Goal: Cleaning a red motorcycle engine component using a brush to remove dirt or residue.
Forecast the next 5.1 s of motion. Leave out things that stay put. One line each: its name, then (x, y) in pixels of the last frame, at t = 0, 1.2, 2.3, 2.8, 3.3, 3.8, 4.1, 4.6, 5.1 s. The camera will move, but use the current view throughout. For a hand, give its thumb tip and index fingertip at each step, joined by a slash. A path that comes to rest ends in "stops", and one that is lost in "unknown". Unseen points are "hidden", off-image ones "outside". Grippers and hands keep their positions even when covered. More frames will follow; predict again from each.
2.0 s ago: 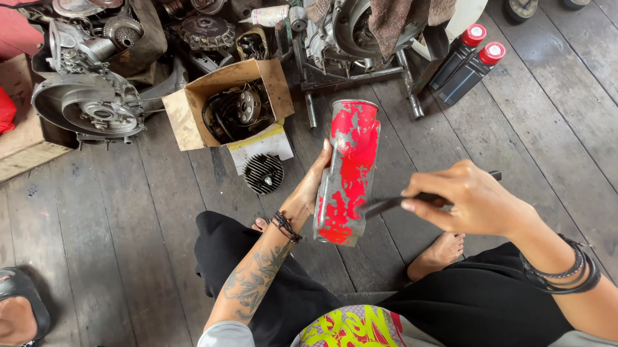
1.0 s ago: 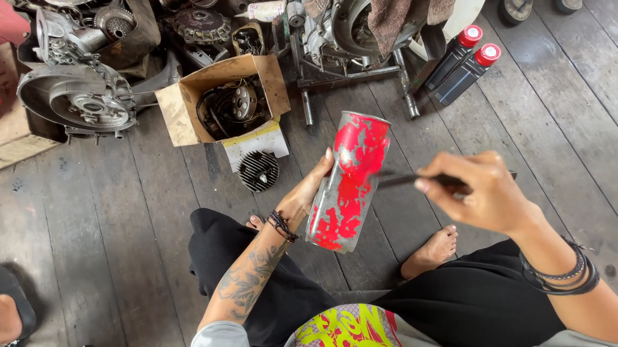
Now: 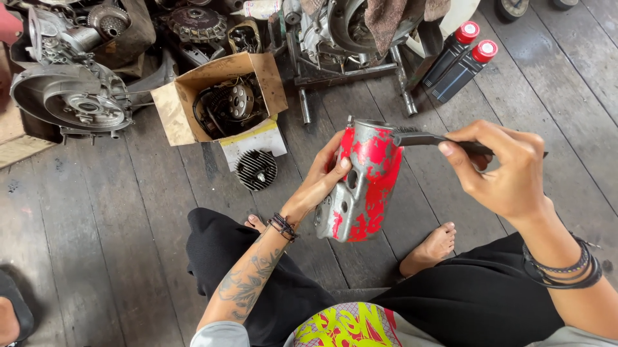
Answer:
metal engine part with chipped red paint: (361, 181) (349, 168) (345, 164) (341, 159) (343, 157) (350, 162) (347, 162) (345, 163) (327, 158)
black wire brush: (462, 147) (430, 169) (406, 175) (418, 168) (423, 166) (397, 175) (417, 173) (414, 174) (410, 193)
left hand: (351, 163)/(356, 133) (327, 140)/(337, 140) (309, 132)/(325, 151) (307, 131)/(326, 138) (305, 128)/(322, 146) (318, 128)/(332, 149) (316, 130)/(331, 147) (309, 128)/(326, 139) (279, 122)/(314, 129)
right hand: (443, 147)/(451, 146) (408, 159)/(416, 165) (389, 172)/(394, 175) (397, 167)/(405, 170) (398, 165)/(404, 168) (379, 176)/(384, 177) (390, 175)/(397, 175) (392, 175)/(397, 176) (394, 191)/(394, 192)

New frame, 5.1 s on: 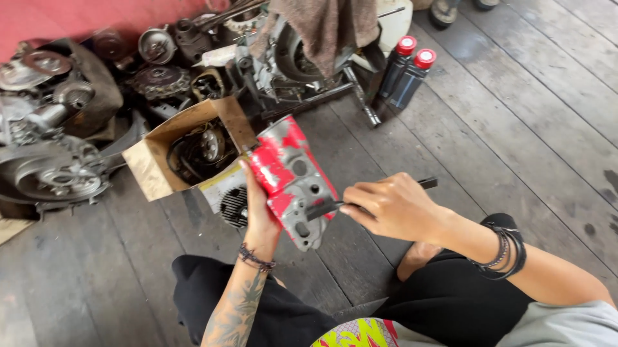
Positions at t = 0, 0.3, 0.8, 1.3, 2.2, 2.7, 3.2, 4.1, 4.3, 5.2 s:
metal engine part with chipped red paint: (293, 181) (293, 183) (317, 154) (358, 157) (346, 144) (346, 142) (356, 152) (352, 158) (355, 159) (375, 178)
black wire brush: (367, 199) (373, 196) (414, 203) (442, 199) (428, 187) (425, 184) (429, 198) (417, 220) (424, 200) (454, 175)
left hand: (239, 158)/(275, 157) (239, 158)/(276, 155) (270, 121)/(310, 128) (315, 118)/(340, 134) (304, 117)/(322, 135) (301, 117)/(329, 125) (313, 116)/(339, 135) (312, 124)/(337, 139) (320, 121)/(345, 139) (353, 141)/(347, 159)
right hand: (352, 200)/(352, 201) (358, 200)/(360, 202) (395, 201)/(396, 205) (429, 193)/(431, 196) (415, 179)/(420, 182) (417, 184)/(415, 182) (425, 195)/(420, 197) (409, 216)/(411, 218) (420, 199)/(418, 202) (445, 181)/(437, 178)

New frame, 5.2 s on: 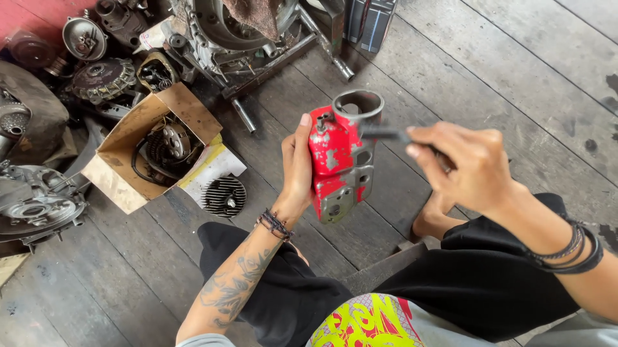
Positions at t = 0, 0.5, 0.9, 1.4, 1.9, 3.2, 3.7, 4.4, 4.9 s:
metal engine part with chipped red paint: (344, 154) (337, 151) (336, 151) (329, 166) (327, 171) (320, 172) (320, 181) (324, 180) (319, 181)
black wire brush: (421, 138) (425, 146) (435, 130) (425, 155) (434, 143) (424, 151) (401, 177) (415, 166) (402, 176)
left hand: (308, 121)/(312, 139) (302, 140)/(308, 158) (301, 140)/(305, 162) (298, 149)/(298, 173) (297, 151)/(298, 173) (288, 153)/(290, 174) (289, 149)/(298, 176) (289, 151)/(310, 155) (288, 146)/(302, 175)
right hand: (412, 147)/(403, 146) (407, 154)/(412, 151) (415, 145)/(420, 142) (406, 160)/(408, 158) (417, 157)/(415, 153) (402, 163)/(402, 162) (383, 184)/(381, 182) (399, 174)/(396, 172) (383, 180)/(384, 181)

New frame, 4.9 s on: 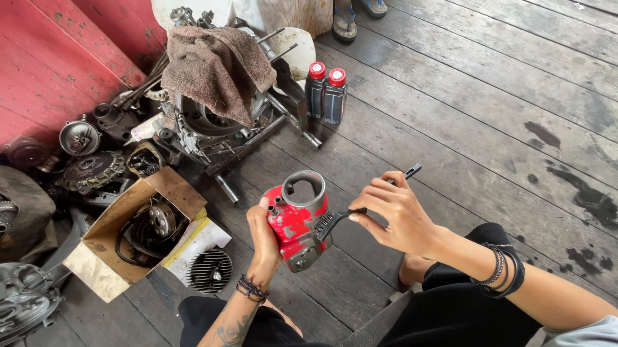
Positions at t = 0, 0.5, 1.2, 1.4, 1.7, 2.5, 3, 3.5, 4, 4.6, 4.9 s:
black wire brush: (365, 205) (365, 217) (367, 217) (366, 214) (371, 211) (367, 215) (366, 220) (362, 222) (357, 223) (351, 227) (352, 226)
left hand: (269, 192)/(283, 217) (271, 193)/(282, 215) (267, 188)/(278, 204) (269, 188)/(282, 205) (270, 190)/(283, 211) (262, 185)/(273, 204) (260, 184)/(275, 211) (262, 182)/(279, 198) (268, 180)/(282, 197) (271, 192)/(285, 218) (268, 189)/(282, 215)
right hand: (351, 210)/(352, 211) (358, 218)/(359, 218) (357, 221)/(359, 220) (358, 217)/(361, 218) (359, 214)/(363, 215) (359, 219)/(362, 218) (356, 223)/(359, 221) (351, 225)/(353, 223) (346, 228)/(348, 225) (343, 231)/(343, 229) (343, 231)/(343, 228)

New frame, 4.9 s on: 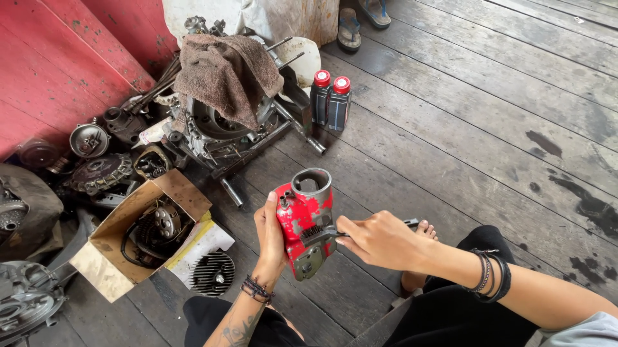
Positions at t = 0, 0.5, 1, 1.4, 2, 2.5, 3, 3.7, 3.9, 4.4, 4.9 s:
black wire brush: (355, 230) (361, 226) (365, 219) (353, 232) (350, 233) (355, 232) (354, 229) (357, 232) (359, 229) (360, 233) (359, 246)
left hand: (274, 192)/(286, 218) (271, 188)/(278, 208) (269, 184)/(283, 199) (269, 195)/(275, 209) (281, 193)/(294, 219) (278, 193)/(282, 209) (269, 188)/(281, 210) (256, 186)/(275, 199) (250, 183)/(274, 197) (251, 184)/(283, 199) (252, 185)/(281, 200)
right hand: (346, 235)/(346, 232) (350, 231)/(351, 227) (356, 221)/(358, 219) (345, 237)/(346, 233) (342, 242)/(341, 238) (346, 238)/(344, 235) (346, 236)/(344, 234) (346, 243)/(342, 240) (350, 238)/(346, 235) (347, 242)/(346, 239) (348, 256)/(349, 252)

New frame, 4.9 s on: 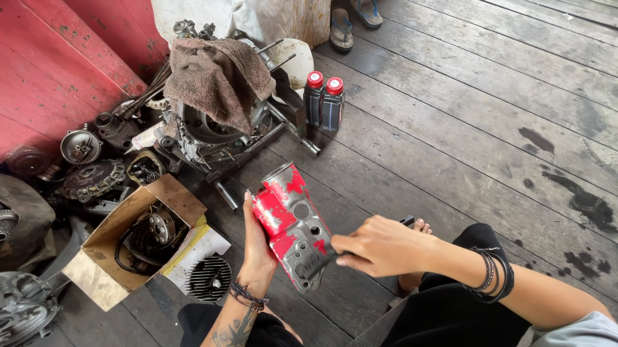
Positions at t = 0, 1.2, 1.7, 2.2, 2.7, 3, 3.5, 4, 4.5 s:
black wire brush: (353, 246) (350, 247) (355, 227) (351, 252) (357, 234) (353, 245) (361, 226) (352, 243) (350, 250)
right hand: (342, 256)/(343, 252) (340, 253)/(343, 251) (343, 241)/(346, 238) (340, 259)/(345, 255) (346, 242)/(349, 239) (344, 252)/(348, 248) (348, 239)/(351, 236) (341, 254)/(344, 250) (339, 259)/(341, 257)

